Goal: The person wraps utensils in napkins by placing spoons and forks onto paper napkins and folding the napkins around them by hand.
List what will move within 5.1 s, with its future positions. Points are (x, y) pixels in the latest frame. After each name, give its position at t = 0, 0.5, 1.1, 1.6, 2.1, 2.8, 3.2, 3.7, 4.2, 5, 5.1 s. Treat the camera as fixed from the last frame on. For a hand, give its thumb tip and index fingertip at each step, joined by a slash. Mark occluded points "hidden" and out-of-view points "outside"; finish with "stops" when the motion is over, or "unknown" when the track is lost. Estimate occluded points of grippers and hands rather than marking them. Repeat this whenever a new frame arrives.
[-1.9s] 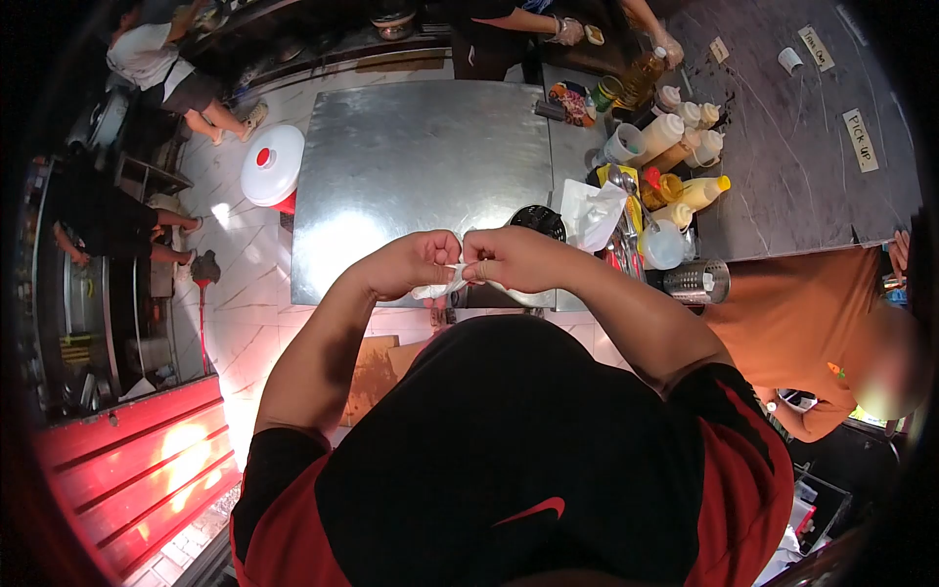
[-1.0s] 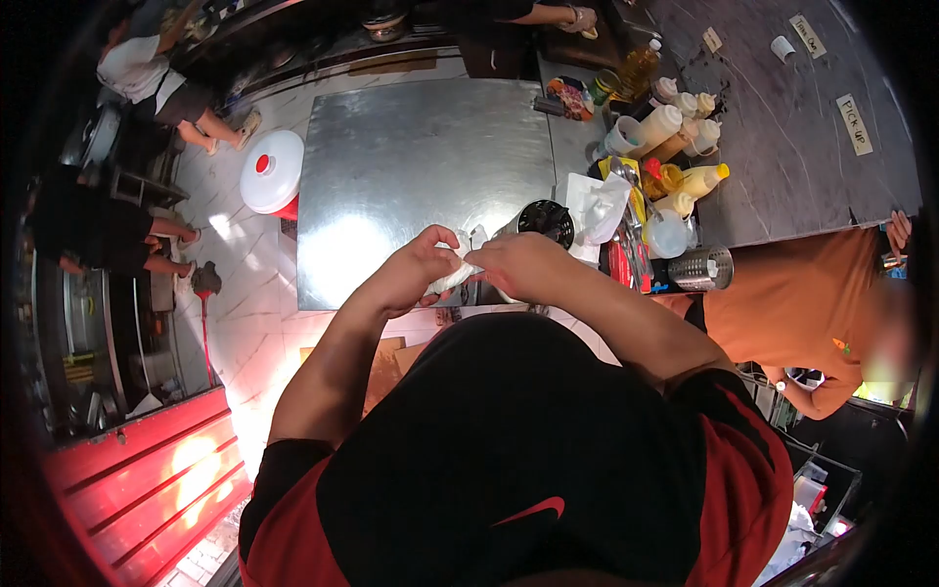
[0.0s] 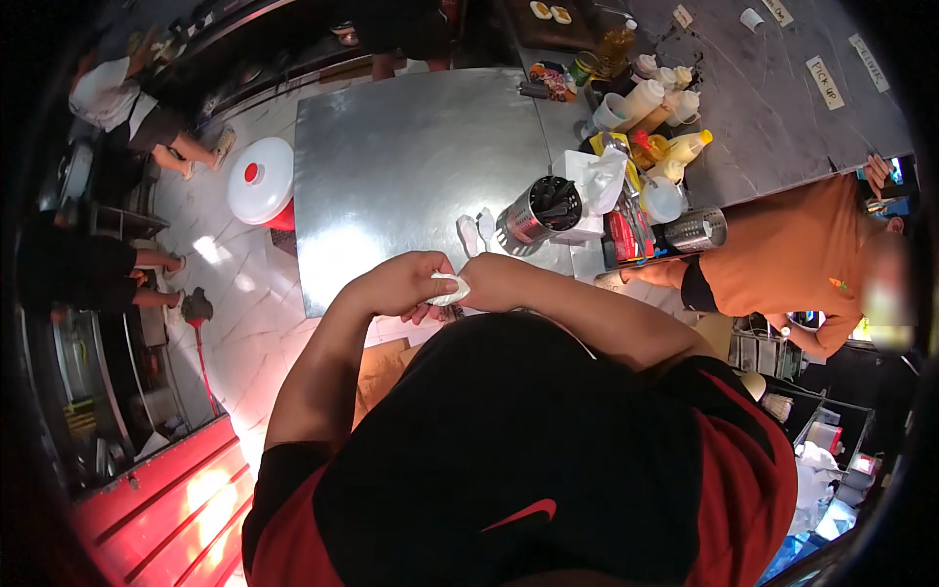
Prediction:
white paper napkin: (452, 289) (431, 253) (402, 240) (430, 233) (451, 227) (468, 237) (468, 229) (477, 223) (474, 216) (456, 205) (457, 207)
metal spoon and fork set: hidden hidden (440, 271) (465, 263) (479, 253) (487, 281) (486, 272) (493, 253) (488, 248) (480, 237) (484, 235)
left hand: (456, 285)/(449, 290) (463, 259)/(464, 238) (399, 212)/(405, 225) (447, 245)/(452, 247) (458, 237)/(455, 237) (476, 248)/(477, 247) (474, 230)/(478, 236) (473, 216)/(484, 214) (466, 203)/(477, 204) (436, 178)/(444, 180) (433, 182)/(443, 185)
right hand: (459, 309)/(470, 301) (436, 275)/(440, 270) (450, 283)/(457, 304) (476, 279)/(481, 285) (494, 280)/(494, 268) (491, 290)/(495, 301) (491, 284)/(497, 292) (495, 272)/(500, 271) (490, 268)/(497, 267) (482, 248)/(486, 261) (487, 248)/(492, 254)

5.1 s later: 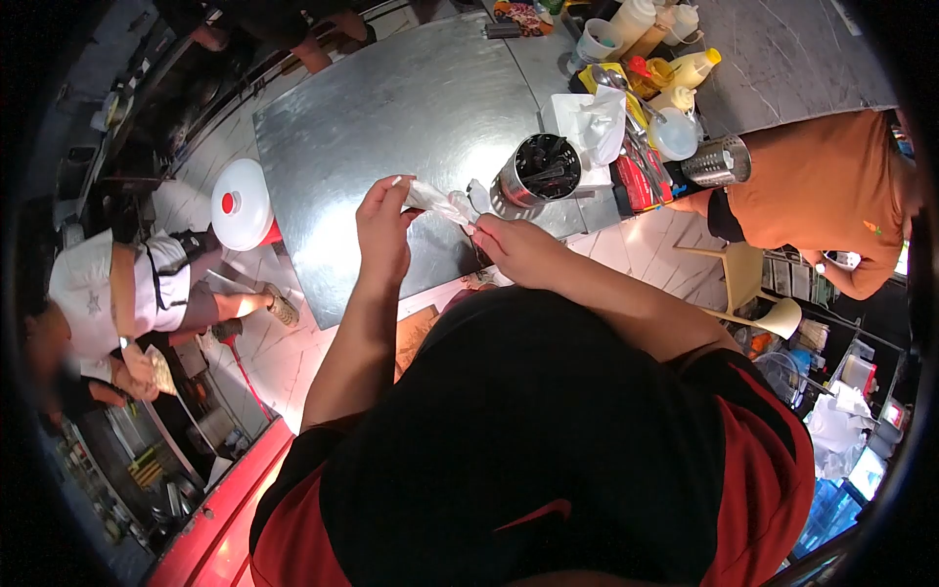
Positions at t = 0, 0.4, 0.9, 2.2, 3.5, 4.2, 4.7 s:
white paper napkin: (433, 201) (449, 225) (445, 206) (553, 230) (530, 269) (520, 273) (540, 288)
metal spoon and fork set: (469, 225) (478, 220) (490, 215) (591, 197) (547, 210) (563, 216) hidden
left hand: (399, 181)/(412, 179) (452, 240)/(451, 231) (439, 232)/(423, 204) (511, 198)/(528, 191) (508, 243)/(510, 201) (518, 246)/(514, 214) (541, 261)/(535, 217)
right hand: (476, 239)/(484, 241) (499, 243)/(501, 237) (500, 229)/(502, 239) (609, 205)/(609, 198) (602, 215)/(587, 217) (607, 217)/(578, 209) (576, 252)/(568, 236)

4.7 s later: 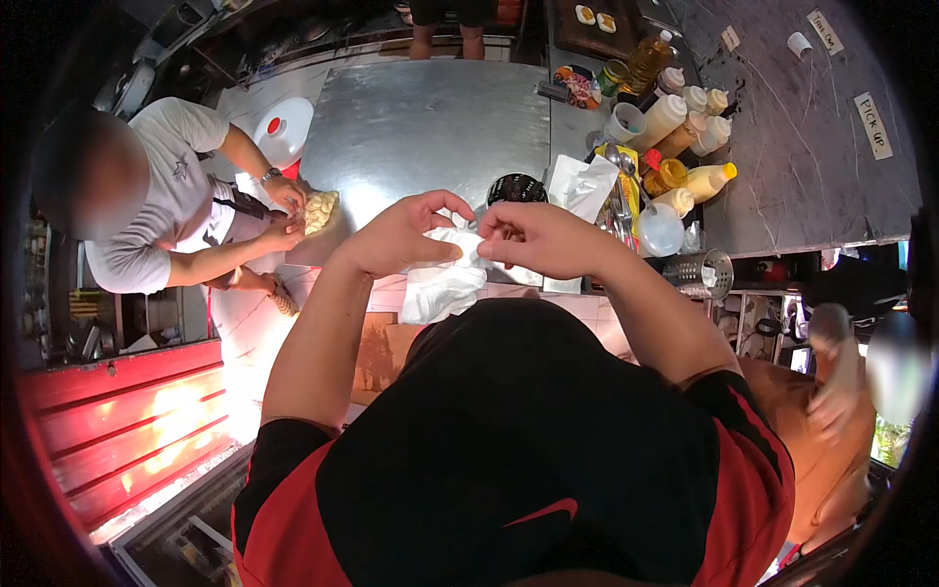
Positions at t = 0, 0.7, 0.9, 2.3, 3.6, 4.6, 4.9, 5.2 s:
white paper napkin: (445, 279) (440, 251) (438, 237) (445, 212) (444, 214) (464, 150) (460, 160) (473, 183)
left hand: (457, 258)/(470, 221) (445, 239)/(443, 229) (443, 227)/(442, 215) (434, 171)/(455, 166) (457, 209)/(462, 186) (453, 203)/(472, 219) (457, 189)/(475, 200) (467, 210)/(478, 218)
right hand: (483, 254)/(491, 247) (477, 241)/(487, 231) (475, 231)/(483, 224) (486, 212)/(490, 206) (490, 214)/(467, 180) (513, 202)/(480, 182) (501, 219)/(469, 198) (494, 198)/(498, 153)

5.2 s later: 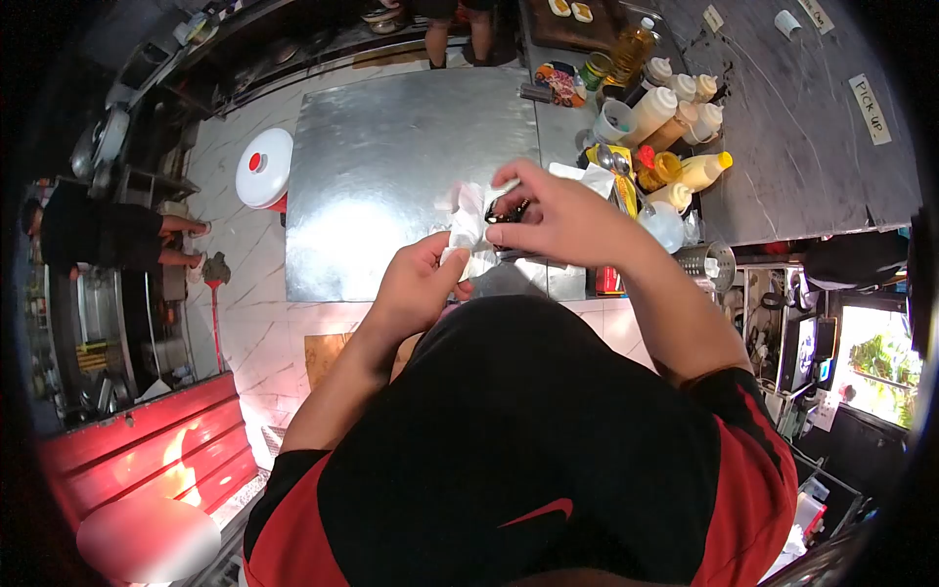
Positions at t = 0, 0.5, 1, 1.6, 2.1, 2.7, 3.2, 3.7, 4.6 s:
white paper napkin: (469, 223) (470, 240) (466, 280) (471, 281) (466, 273) (442, 200) (443, 210) (446, 218) (457, 233)
metal spoon and fork set: hidden (490, 226) (462, 243) (471, 236) (464, 242) (476, 243) (481, 241) (481, 242) hidden
left hand: (466, 252)/(478, 255) (461, 255)/(471, 252) (440, 262)/(458, 256) (437, 268)/(462, 261) (457, 251)/(465, 240) (450, 219)/(440, 198) (417, 223)/(424, 213) (448, 249)/(451, 228) (458, 250)/(461, 236)
right hand: (493, 243)/(491, 187) (477, 245)/(472, 234) (499, 267)/(473, 242) (489, 259)/(494, 244) (506, 262)/(514, 260) (505, 253)/(492, 224) (504, 250)/(468, 219) (506, 253)/(466, 225) (505, 245)/(478, 215)

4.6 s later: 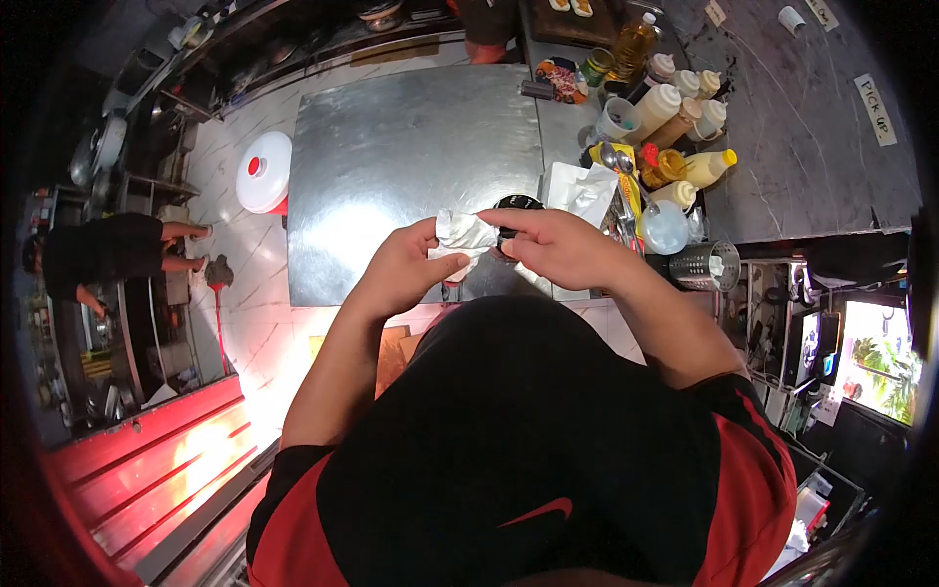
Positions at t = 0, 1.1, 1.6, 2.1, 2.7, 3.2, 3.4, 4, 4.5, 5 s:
white paper napkin: (462, 239) (423, 243) (400, 249) (396, 266) (392, 282) (414, 258) (417, 255) (421, 252) (420, 238) (439, 246)
metal spoon and fork set: hidden hidden (439, 256) (429, 287) hidden hidden hidden hidden (458, 258) hidden
left hand: (463, 256)/(466, 242) (409, 236)/(411, 215) (378, 261)/(394, 228) (388, 261)/(395, 244) (375, 254)/(390, 244) (390, 226)/(416, 234) (417, 266)/(422, 241) (413, 280)/(425, 266) (413, 229)/(420, 220) (448, 257)/(440, 227)
right hand: (510, 251)/(483, 221) (461, 267)/(446, 230) (443, 272)/(429, 233) (430, 301)/(429, 283) (419, 312)/(414, 296) (428, 289)/(447, 297) (431, 286)/(449, 291) (445, 281)/(462, 290) (456, 276)/(472, 282) (447, 270)/(476, 283)

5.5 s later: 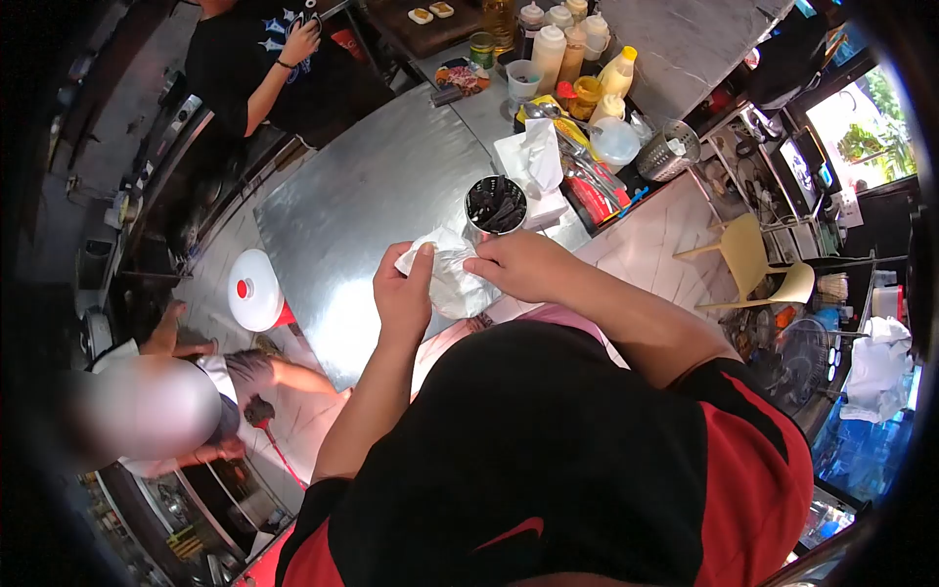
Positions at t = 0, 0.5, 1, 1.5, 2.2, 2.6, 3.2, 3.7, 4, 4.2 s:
white paper napkin: (450, 273) (467, 294) (466, 298) (458, 284) (432, 229) (427, 246) (430, 264) (436, 238) stops
left hand: (428, 248)/(426, 249) (453, 281)/(456, 264) (454, 281)/(452, 278) (450, 269)/(447, 266) (442, 283)/(454, 290) (394, 248)/(433, 242) (424, 257)/(429, 249) (441, 272)/(430, 264) (430, 262)/(431, 266) (426, 258)/(431, 265)
right hand: (470, 266)/(486, 271) (473, 280)/(494, 282) (476, 282)/(481, 266) (463, 273)/(470, 265) (469, 238)/(466, 228) (461, 270)/(441, 258) (467, 267)/(448, 260) (460, 258)/(453, 249) (455, 259)/(453, 239) (452, 250)/(455, 213)

